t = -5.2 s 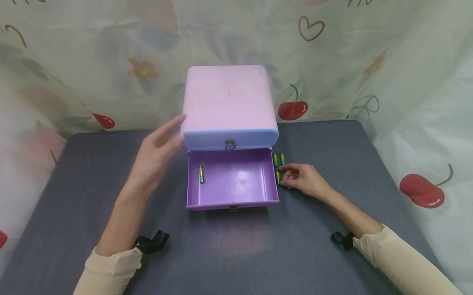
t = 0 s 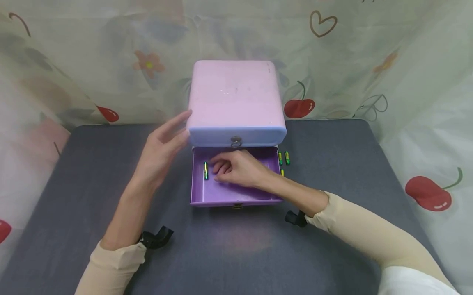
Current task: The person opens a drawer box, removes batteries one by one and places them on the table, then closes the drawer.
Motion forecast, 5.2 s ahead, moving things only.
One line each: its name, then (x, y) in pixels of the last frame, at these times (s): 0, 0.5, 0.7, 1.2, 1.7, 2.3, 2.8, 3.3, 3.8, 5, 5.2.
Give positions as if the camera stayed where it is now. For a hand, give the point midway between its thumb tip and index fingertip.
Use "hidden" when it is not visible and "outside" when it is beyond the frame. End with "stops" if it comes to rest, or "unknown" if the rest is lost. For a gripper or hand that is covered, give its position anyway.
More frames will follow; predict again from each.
green and yellow battery: (206, 170) (206, 170) (206, 170) (206, 173) (206, 175) (206, 174) (206, 176) (211, 178) (220, 175) (246, 172) (250, 171)
right hand: (214, 171) (212, 169) (211, 169) (210, 172) (206, 176) (207, 174) (208, 176) (213, 178) (221, 175) (246, 173) (250, 174)

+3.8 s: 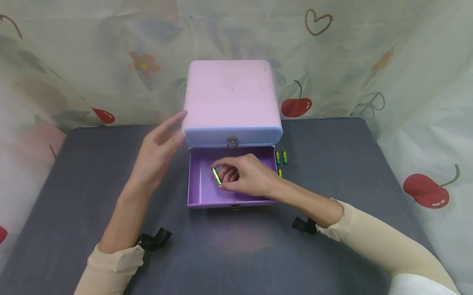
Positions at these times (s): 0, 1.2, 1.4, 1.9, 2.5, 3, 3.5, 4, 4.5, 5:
green and yellow battery: (217, 176) (242, 172) (247, 172) (258, 171) (273, 168) (284, 164) (291, 164) (293, 167) (290, 171) (290, 172)
right hand: (218, 176) (243, 174) (247, 174) (257, 174) (272, 171) (282, 165) (289, 166) (291, 168) (289, 171) (289, 171)

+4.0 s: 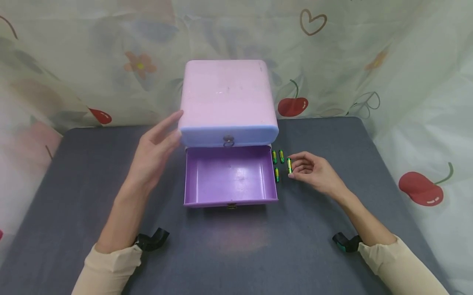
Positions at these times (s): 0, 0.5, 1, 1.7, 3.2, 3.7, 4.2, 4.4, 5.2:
green and yellow battery: (290, 166) (287, 170) (286, 171) stops
right hand: (288, 167) (286, 170) (285, 171) (282, 173) (285, 181) (284, 191) (282, 203) (279, 206) (266, 212)

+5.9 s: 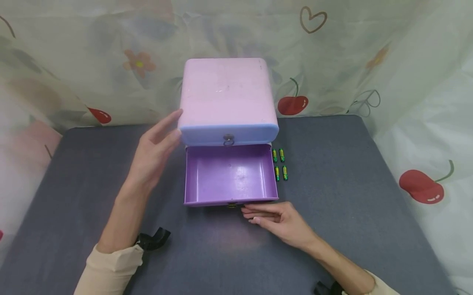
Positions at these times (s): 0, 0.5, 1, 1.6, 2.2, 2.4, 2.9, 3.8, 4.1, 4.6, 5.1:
purple drawer with ring pull: (231, 175) (231, 175) (231, 176) (231, 176) (231, 175) (232, 173) (232, 168) (230, 161) (230, 159) (230, 155) (230, 153)
right hand: (250, 211) (241, 210) (233, 212) (226, 213) (227, 212) (226, 209) (227, 200) (225, 184) (225, 180) (224, 172) (223, 167)

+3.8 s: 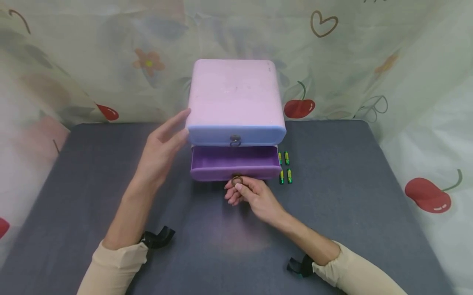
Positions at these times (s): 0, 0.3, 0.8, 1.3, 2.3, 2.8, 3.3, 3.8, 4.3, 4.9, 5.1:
purple drawer with ring pull: (236, 162) (236, 160) (235, 156) stops
right hand: (230, 185) (230, 180) (229, 173) (229, 167) (228, 165) (233, 166) (239, 168) (242, 169) (242, 170) (239, 172) (238, 173)

